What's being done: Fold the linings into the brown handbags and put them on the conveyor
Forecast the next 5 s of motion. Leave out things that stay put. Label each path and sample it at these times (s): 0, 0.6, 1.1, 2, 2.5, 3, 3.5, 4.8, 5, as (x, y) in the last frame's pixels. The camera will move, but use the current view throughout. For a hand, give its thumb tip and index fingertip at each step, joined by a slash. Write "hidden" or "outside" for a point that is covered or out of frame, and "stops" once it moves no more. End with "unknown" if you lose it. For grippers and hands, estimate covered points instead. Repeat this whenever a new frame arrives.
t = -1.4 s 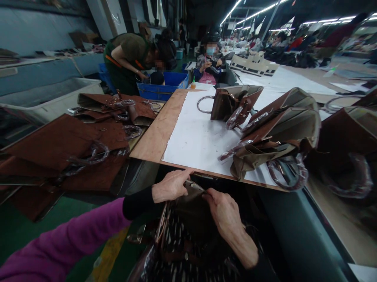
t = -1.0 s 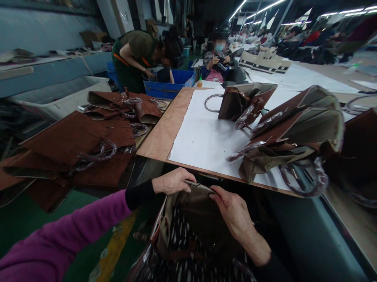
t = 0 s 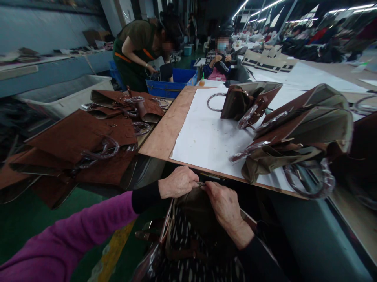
brown handbag with olive lining: (191, 231) (189, 228) (190, 227) (191, 231) (181, 218) (188, 224) (188, 228) (187, 235) (187, 232)
left hand: (196, 185)/(193, 189) (183, 187)/(185, 185) (185, 182)/(186, 186) (180, 200)/(180, 178) (163, 191)/(171, 185) (175, 188)/(178, 189) (176, 194)/(179, 192) (190, 199)/(188, 201) (178, 194)/(180, 194)
right hand: (205, 187)/(205, 188) (202, 185)/(200, 189) (194, 185)/(193, 185) (193, 180)/(188, 181) (202, 188)/(202, 192) (202, 195)/(201, 202) (199, 196)/(206, 206) (198, 196)/(196, 203) (199, 195)/(198, 204)

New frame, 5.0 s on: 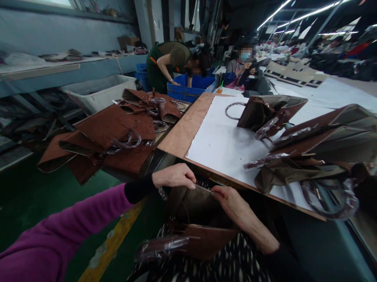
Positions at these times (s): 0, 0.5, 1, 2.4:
left hand: (194, 188)/(195, 189) (196, 191)/(194, 195) (188, 187)/(188, 189) (185, 190)/(187, 192)
right hand: (213, 193)/(211, 201) (206, 193)/(212, 205) (201, 192)/(200, 200) (229, 216)/(232, 222)

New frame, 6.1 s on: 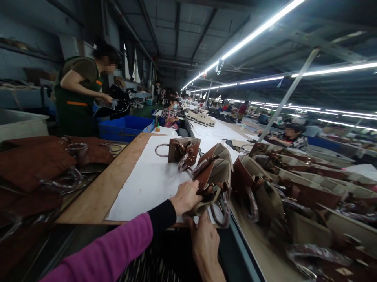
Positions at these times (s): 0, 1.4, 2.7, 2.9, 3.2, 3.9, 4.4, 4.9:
brown handbag with olive lining: (205, 200) hidden (147, 253) (132, 274) outside outside outside outside

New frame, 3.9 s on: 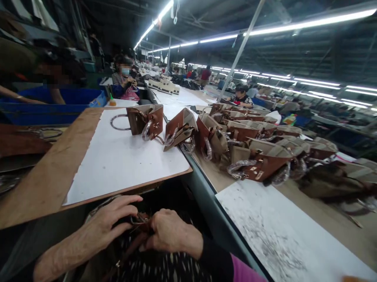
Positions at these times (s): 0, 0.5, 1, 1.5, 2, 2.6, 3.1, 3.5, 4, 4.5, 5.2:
brown handbag with olive lining: (130, 235) (133, 230) (119, 245) (120, 245) (123, 245) (126, 244) (127, 245) (123, 246) (123, 246) (121, 246) (128, 239)
left hand: (126, 222)/(135, 220) (126, 215)/(132, 207) (128, 224)/(124, 223) (126, 224)/(125, 213) (130, 228)/(128, 234) (134, 227)/(142, 225) (138, 226)/(146, 230) (139, 228)/(140, 233) (138, 227)/(146, 226) (137, 223)/(145, 224) (134, 210)/(134, 214)
right hand: (140, 253)/(146, 241) (139, 253)/(146, 240) (152, 237)/(149, 240) (153, 239)/(148, 243) unknown

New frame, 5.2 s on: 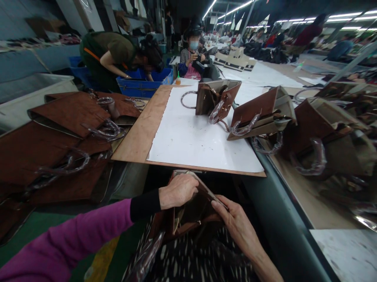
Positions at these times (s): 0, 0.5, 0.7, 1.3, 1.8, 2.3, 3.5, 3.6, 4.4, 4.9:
brown handbag with olive lining: (190, 215) (194, 215) (197, 216) (198, 216) (198, 217) (199, 218) (194, 215) (195, 215) (187, 215) (186, 215)
left hand: (195, 190)/(194, 194) (200, 187)/(198, 188) (200, 185)/(198, 185) (202, 184)/(197, 183) (201, 184)/(196, 183) (200, 187)/(203, 190) (199, 188)/(202, 191) (199, 188)/(202, 191) (192, 186)/(197, 177) (182, 181)/(191, 181)
right hand: (214, 201)/(206, 199) (224, 208)/(215, 210) (227, 209)/(217, 210) (227, 210)/(217, 211) (228, 210)/(217, 209) (228, 208)/(222, 210) (220, 201)/(218, 200) (218, 200)/(217, 203) (206, 190)/(207, 199) (207, 190)/(209, 200)

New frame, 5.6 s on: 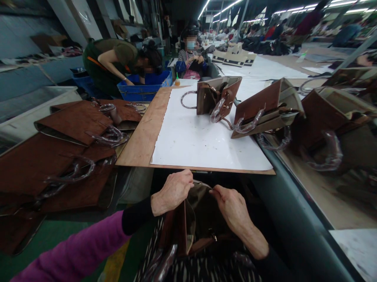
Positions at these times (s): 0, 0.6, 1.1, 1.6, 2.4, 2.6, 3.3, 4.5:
brown handbag with olive lining: (194, 221) (195, 220) (195, 220) (194, 222) (198, 223) (182, 226) (176, 240) (173, 239)
left hand: (192, 183)/(191, 188) (191, 181)/(191, 184) (190, 180)/(196, 178) (189, 181)/(197, 178) (172, 235)/(162, 191) (156, 216)/(157, 193) (152, 229)/(159, 213) (159, 207)/(161, 210)
right hand: (214, 190)/(216, 200) (213, 190)/(216, 200) (211, 191)/(210, 188) (206, 186)/(206, 190) (190, 180)/(193, 186) (189, 179)/(193, 185) (207, 217)/(195, 209) (173, 198)/(185, 205)

